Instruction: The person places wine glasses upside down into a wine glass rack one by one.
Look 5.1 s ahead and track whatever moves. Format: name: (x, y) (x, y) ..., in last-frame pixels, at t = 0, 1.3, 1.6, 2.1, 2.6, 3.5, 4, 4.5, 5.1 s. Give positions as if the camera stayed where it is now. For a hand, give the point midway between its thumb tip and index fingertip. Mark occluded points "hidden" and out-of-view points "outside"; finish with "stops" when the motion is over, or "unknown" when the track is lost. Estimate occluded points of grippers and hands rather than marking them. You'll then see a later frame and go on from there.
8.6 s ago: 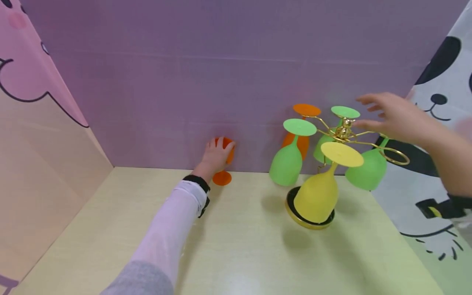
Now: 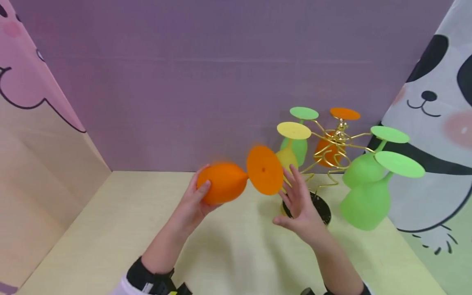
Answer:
orange plastic wine glass: (231, 180) (253, 201) (254, 201) (255, 201) (258, 196) (289, 177) (306, 175) (314, 179) (317, 186)
left hand: (211, 171) (244, 200) (245, 199) (247, 199) (242, 196) (190, 181) (174, 182) (182, 193) (183, 199)
right hand: (283, 190) (258, 206) (258, 206) (258, 204) (261, 199) (292, 180) (309, 177) (318, 180) (319, 189)

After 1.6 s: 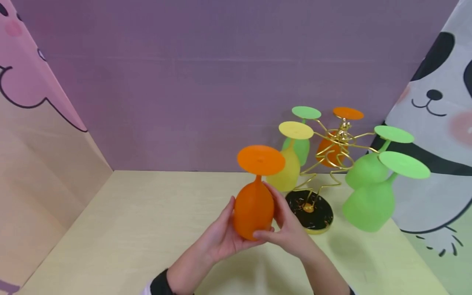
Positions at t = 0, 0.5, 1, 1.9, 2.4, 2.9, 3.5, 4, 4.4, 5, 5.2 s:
orange plastic wine glass: (255, 202) (257, 202) (260, 197) (291, 177) (308, 175) (316, 179) (319, 186) (319, 190) stops
left hand: (246, 199) (248, 199) (244, 196) (191, 181) (175, 182) (183, 193) (184, 198) (185, 197) (186, 196) (190, 199) (191, 200)
right hand: (260, 206) (260, 204) (262, 200) (294, 181) (311, 177) (320, 181) (321, 190) (321, 193) (322, 193) (327, 191) (332, 192)

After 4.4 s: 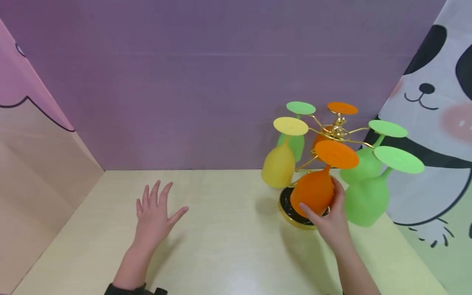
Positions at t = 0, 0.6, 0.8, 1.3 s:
right hand: (317, 190) (323, 188) (327, 189) (323, 194)

